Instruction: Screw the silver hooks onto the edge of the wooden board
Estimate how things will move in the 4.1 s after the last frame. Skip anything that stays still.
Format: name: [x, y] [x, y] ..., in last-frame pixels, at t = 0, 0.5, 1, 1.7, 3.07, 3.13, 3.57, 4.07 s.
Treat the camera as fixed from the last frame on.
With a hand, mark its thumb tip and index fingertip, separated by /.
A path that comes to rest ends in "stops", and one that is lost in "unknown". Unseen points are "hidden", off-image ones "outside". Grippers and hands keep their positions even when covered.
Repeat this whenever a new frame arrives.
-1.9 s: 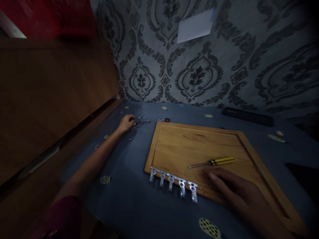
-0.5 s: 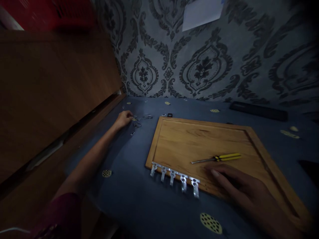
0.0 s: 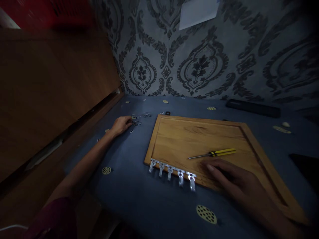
left hand: [134, 124]/[133, 120] [135, 121]/[134, 118] [145, 112]/[144, 109] [135, 113]/[134, 110] [133, 114]/[131, 111] [133, 114]/[131, 111] [131, 115]/[130, 112] [133, 116]/[132, 114]

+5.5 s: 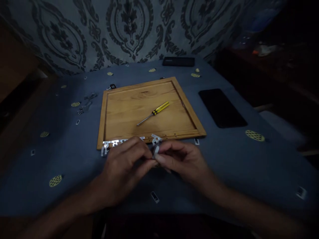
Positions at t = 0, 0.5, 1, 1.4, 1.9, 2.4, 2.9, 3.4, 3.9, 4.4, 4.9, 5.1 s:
silver metal hook: [157, 143] [157, 147] [150, 142] stops
left hand: [156, 157]/[153, 162] [158, 167]/[151, 146] [149, 153]/[150, 139] [151, 153]/[150, 138] [152, 154]/[149, 138] [151, 153]/[146, 137] [152, 153]/[149, 139] stops
right hand: [153, 157]/[156, 156] [151, 157]/[159, 158] [144, 150]/[152, 150] [151, 145]/[156, 150] [162, 147]/[152, 139] [165, 148]/[151, 142] [165, 146]/[149, 142] [165, 146]/[154, 141] [164, 147]/[148, 142] [166, 145]/[150, 141] stops

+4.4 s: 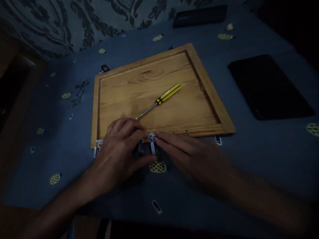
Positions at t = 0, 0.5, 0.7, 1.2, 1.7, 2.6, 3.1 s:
left hand: [155, 154]/[150, 140] [156, 155]/[150, 139] [155, 154]/[149, 140] [156, 154]/[150, 139] [154, 159]/[145, 132] [143, 160]/[138, 132] [145, 163]/[142, 137]
right hand: [172, 145]/[152, 139] [171, 144]/[151, 139] [173, 145]/[152, 139] [174, 147]/[152, 143] [177, 147]/[154, 143] [178, 149]/[154, 143] [180, 148]/[154, 144]

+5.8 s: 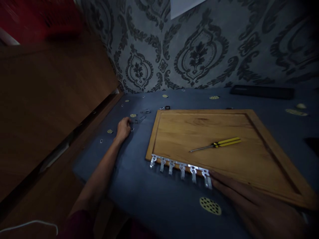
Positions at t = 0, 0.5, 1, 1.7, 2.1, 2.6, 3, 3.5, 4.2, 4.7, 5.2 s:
small screw: hidden hidden hidden hidden hidden hidden [146, 126] [177, 141] [206, 168] stops
left hand: [134, 122]/[132, 119] [135, 125]/[133, 121] [136, 126]/[134, 122] [135, 127]/[133, 123] [130, 125]/[133, 125] [138, 126]/[139, 124] [147, 128]/[146, 126] [179, 145]/[177, 139] [207, 171]/[210, 169] [209, 171]/[212, 168] [211, 171]/[213, 167]

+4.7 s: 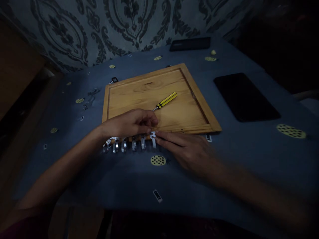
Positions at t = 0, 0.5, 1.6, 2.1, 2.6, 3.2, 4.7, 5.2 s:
left hand: [152, 133]/[156, 128] [154, 132]/[156, 127] [154, 130]/[151, 125] [157, 151]/[150, 135] stops
right hand: [170, 141]/[155, 140] [170, 141]/[154, 139] [168, 142]/[153, 140] [169, 142]/[154, 140] [169, 143]/[154, 140] [171, 143]/[156, 140] [174, 134]/[156, 131] [171, 105]/[164, 101]

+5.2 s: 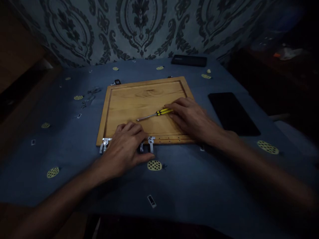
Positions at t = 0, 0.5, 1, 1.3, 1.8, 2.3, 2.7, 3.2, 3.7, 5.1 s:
yellow and black screwdriver: [159, 114] [199, 101] [169, 118] [164, 121] [163, 123] [160, 124] [154, 125] [156, 126] [158, 123] [170, 122]
right hand: [170, 113]/[163, 108] [214, 69]/[221, 80] [183, 90]/[184, 102] [173, 96]/[178, 106] [167, 100]/[175, 106] [163, 105]/[167, 109] [148, 114]/[150, 115] [153, 111]/[155, 115] [151, 116]/[161, 118] [169, 104]/[174, 110]

